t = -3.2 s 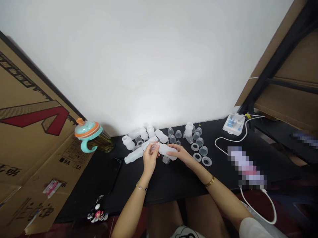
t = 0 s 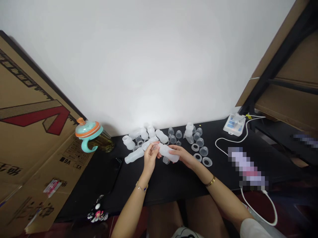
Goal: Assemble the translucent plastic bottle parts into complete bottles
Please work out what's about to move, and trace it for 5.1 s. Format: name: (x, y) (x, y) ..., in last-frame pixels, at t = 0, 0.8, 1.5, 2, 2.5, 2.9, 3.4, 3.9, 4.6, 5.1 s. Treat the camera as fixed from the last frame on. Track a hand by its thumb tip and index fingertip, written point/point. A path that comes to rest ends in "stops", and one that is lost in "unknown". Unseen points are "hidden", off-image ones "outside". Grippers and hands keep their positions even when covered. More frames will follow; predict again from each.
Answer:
right hand: (168, 151)/(165, 149) (165, 159)/(164, 149) (165, 160)/(164, 152) (166, 160)/(164, 154) (166, 159)/(164, 155) (167, 158)/(164, 157) (168, 158)/(165, 157) (168, 157)/(166, 158) (168, 156)/(165, 156) (169, 147)/(166, 151)

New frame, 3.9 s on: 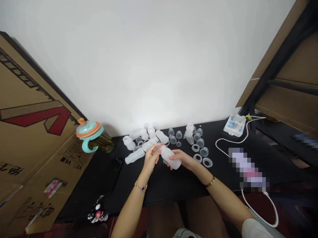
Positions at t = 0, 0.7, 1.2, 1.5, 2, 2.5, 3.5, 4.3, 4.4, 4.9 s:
frosted plastic baby bottle: (170, 157) (170, 156) (165, 154) (164, 155) (168, 160) (173, 169) (174, 162) (172, 157) (172, 156) (171, 154)
left hand: (161, 147)/(163, 145) (161, 147)/(162, 143) (158, 147)/(160, 145) (157, 147)/(160, 146) (163, 151)/(165, 149) (174, 163)/(174, 156) (176, 163)/(174, 153) (174, 158)/(172, 149) (174, 158)/(172, 149) (172, 155)/(170, 147)
right hand: (169, 158)/(166, 159) (168, 157)/(165, 157) (169, 147)/(166, 151) (169, 163)/(164, 159) (169, 161)/(167, 159) (169, 158)/(168, 156) (190, 138)/(190, 133) (190, 141)/(192, 136) (190, 141)/(192, 136) (183, 141)/(186, 135)

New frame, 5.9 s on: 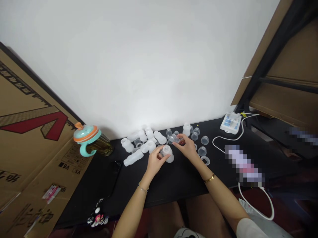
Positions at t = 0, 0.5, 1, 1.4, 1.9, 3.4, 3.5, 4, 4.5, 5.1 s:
clear dome bottle cap: (174, 139) (173, 139) (173, 139) (172, 140) (172, 140) (167, 147) (167, 147) (167, 148) (167, 149) (167, 150)
right hand: (174, 142)/(176, 137) (173, 143)/(175, 136) (174, 143)/(174, 135) (174, 143)/(177, 137) (174, 142)/(176, 136) (169, 150)/(170, 140) (169, 151)/(170, 140) (169, 152)/(169, 142) (169, 153)/(166, 144) (170, 153)/(166, 146)

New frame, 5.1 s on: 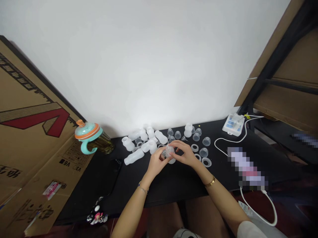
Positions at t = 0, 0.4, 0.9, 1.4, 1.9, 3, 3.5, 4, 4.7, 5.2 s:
frosted plastic baby bottle: (170, 156) (170, 156) (170, 157) (171, 157) (171, 157) (171, 157) (174, 152) (172, 150) (180, 141) (211, 128)
clear dome bottle cap: (169, 151) (169, 151) (169, 151) (170, 151) (170, 152) (171, 152) (176, 142) (175, 138) (181, 130) (214, 123)
left hand: (172, 156)/(169, 148) (172, 156)/(169, 148) (171, 155)/(169, 148) (171, 156)/(170, 149) (171, 156)/(170, 150) (172, 156)/(171, 150) (174, 159)/(170, 151) (176, 160)/(172, 153) (172, 157)/(171, 147) (174, 158)/(174, 152)
right hand: (171, 153)/(168, 146) (172, 154)/(168, 146) (170, 156)/(168, 147) (170, 156)/(168, 148) (170, 156)/(168, 148) (170, 156)/(169, 149) (176, 144)/(177, 137) (178, 141)/(177, 132) (180, 139)/(180, 134) (208, 128)/(216, 124)

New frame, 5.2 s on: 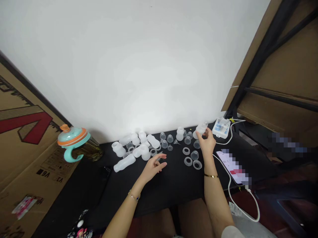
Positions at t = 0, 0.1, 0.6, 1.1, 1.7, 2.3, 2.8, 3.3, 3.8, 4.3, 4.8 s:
left hand: (166, 162)/(166, 156) (166, 163)/(166, 156) (166, 163)/(166, 158) (165, 162)/(166, 158) (164, 161)/(165, 157) (165, 163)/(166, 160) (166, 165)/(165, 167) (166, 164)/(165, 165) (147, 151)/(145, 147) (159, 159)/(160, 153) (157, 157)/(158, 154)
right hand: (198, 131)/(205, 127) (199, 132)/(207, 127) (197, 135)/(203, 130) (196, 136)/(201, 131) (196, 136)/(201, 131) (201, 134)/(207, 126) (182, 138)/(179, 137) (168, 150)/(166, 148) (170, 148)/(167, 147) (170, 148)/(167, 147) (163, 155)/(162, 155)

